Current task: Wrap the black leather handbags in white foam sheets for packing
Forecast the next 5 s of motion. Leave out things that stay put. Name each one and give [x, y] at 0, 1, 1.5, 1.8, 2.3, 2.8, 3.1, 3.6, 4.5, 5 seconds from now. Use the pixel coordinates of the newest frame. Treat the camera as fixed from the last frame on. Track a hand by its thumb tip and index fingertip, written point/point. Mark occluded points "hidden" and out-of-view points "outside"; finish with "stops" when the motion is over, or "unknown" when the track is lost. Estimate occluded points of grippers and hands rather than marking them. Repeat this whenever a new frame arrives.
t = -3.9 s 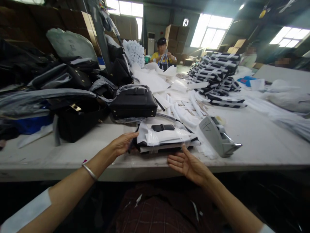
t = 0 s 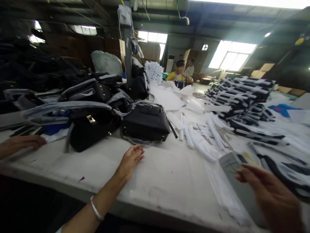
black leather handbag with gold clasp: [145, 123] [157, 122] [169, 146] [179, 167] [162, 174] [163, 169] [158, 161] [157, 162] [163, 136] [177, 167]
left hand: [143, 150]/[142, 147] [153, 162]/[157, 152] [145, 138]/[145, 131] [133, 137]/[146, 143] [138, 199]/[146, 165] [144, 187]/[154, 177] [143, 176]/[153, 169] [134, 172]/[150, 164] [146, 151]/[145, 140] outside
right hand: [222, 163]/[225, 159] [163, 125]/[166, 124] unknown

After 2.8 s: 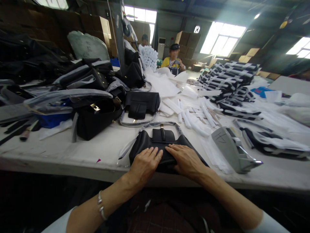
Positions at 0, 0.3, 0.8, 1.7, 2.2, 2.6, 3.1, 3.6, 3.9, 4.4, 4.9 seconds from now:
black leather handbag with gold clasp: [164, 149] [159, 143] [158, 144] [162, 121] [176, 146] [171, 144] [167, 142] [167, 144] [159, 158] [156, 150] [155, 148]
left hand: [155, 159]/[162, 151] [152, 152]/[160, 146] [144, 150]/[157, 142] [156, 130]/[152, 122] [189, 189]/[193, 187] [155, 145]/[163, 138] [157, 142]/[165, 138] [158, 146]/[164, 140] [153, 165]/[163, 152] [155, 155]/[161, 147] [156, 156]/[161, 146]
right hand: [172, 164]/[164, 150] [168, 151]/[162, 146] [181, 154]/[169, 144] [206, 140]/[204, 131] [178, 158]/[168, 144] [178, 159]/[169, 151] [184, 150]/[175, 142] [164, 156]/[165, 137] [164, 160]/[164, 144] [168, 148]/[165, 148] [168, 146]/[165, 146]

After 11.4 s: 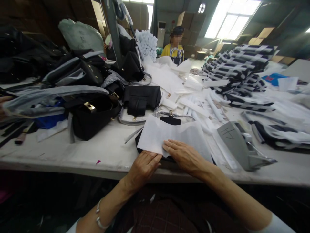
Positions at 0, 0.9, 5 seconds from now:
left hand: [159, 162]/[163, 157] [166, 149]/[166, 150] [164, 151]/[172, 152]
right hand: [173, 154]/[162, 147] [173, 149]/[168, 146] unknown

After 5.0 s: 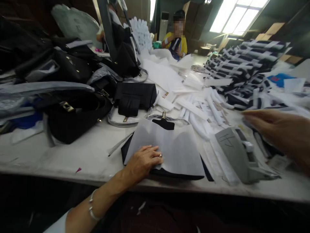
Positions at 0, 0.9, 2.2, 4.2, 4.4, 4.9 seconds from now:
thin white foam sheet: [165, 149] [161, 141] [162, 151] [156, 159] [156, 155] [153, 154]
left hand: [155, 159]/[163, 161] [159, 153]/[162, 151] [163, 145]/[155, 135] [150, 141]/[156, 139] [160, 172]/[158, 169] [155, 176]/[162, 170]

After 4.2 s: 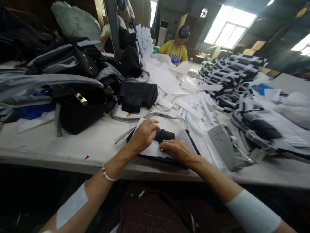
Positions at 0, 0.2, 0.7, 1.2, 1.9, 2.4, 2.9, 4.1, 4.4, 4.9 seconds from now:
thin white foam sheet: [157, 148] [157, 145] [154, 144] [160, 142] [158, 141] [159, 141] hidden [149, 131] stops
white rectangular foam strip: [187, 107] [187, 107] [187, 107] [187, 107] [187, 107] [187, 107] [187, 107] [158, 145] [160, 144] [163, 144]
left hand: [153, 131]/[159, 131] [162, 158]/[160, 157] [157, 162]/[163, 157] [152, 155]/[162, 151] [157, 155]/[163, 150] [157, 158]/[165, 152] unknown
right hand: [166, 147]/[161, 149] [163, 148]/[160, 149] [161, 146]/[161, 147] [164, 153]/[165, 145] [162, 162]/[162, 142] [166, 163]/[163, 145] [187, 108]/[186, 106] [164, 164]/[165, 141] [164, 166]/[165, 141] [168, 155]/[164, 143]

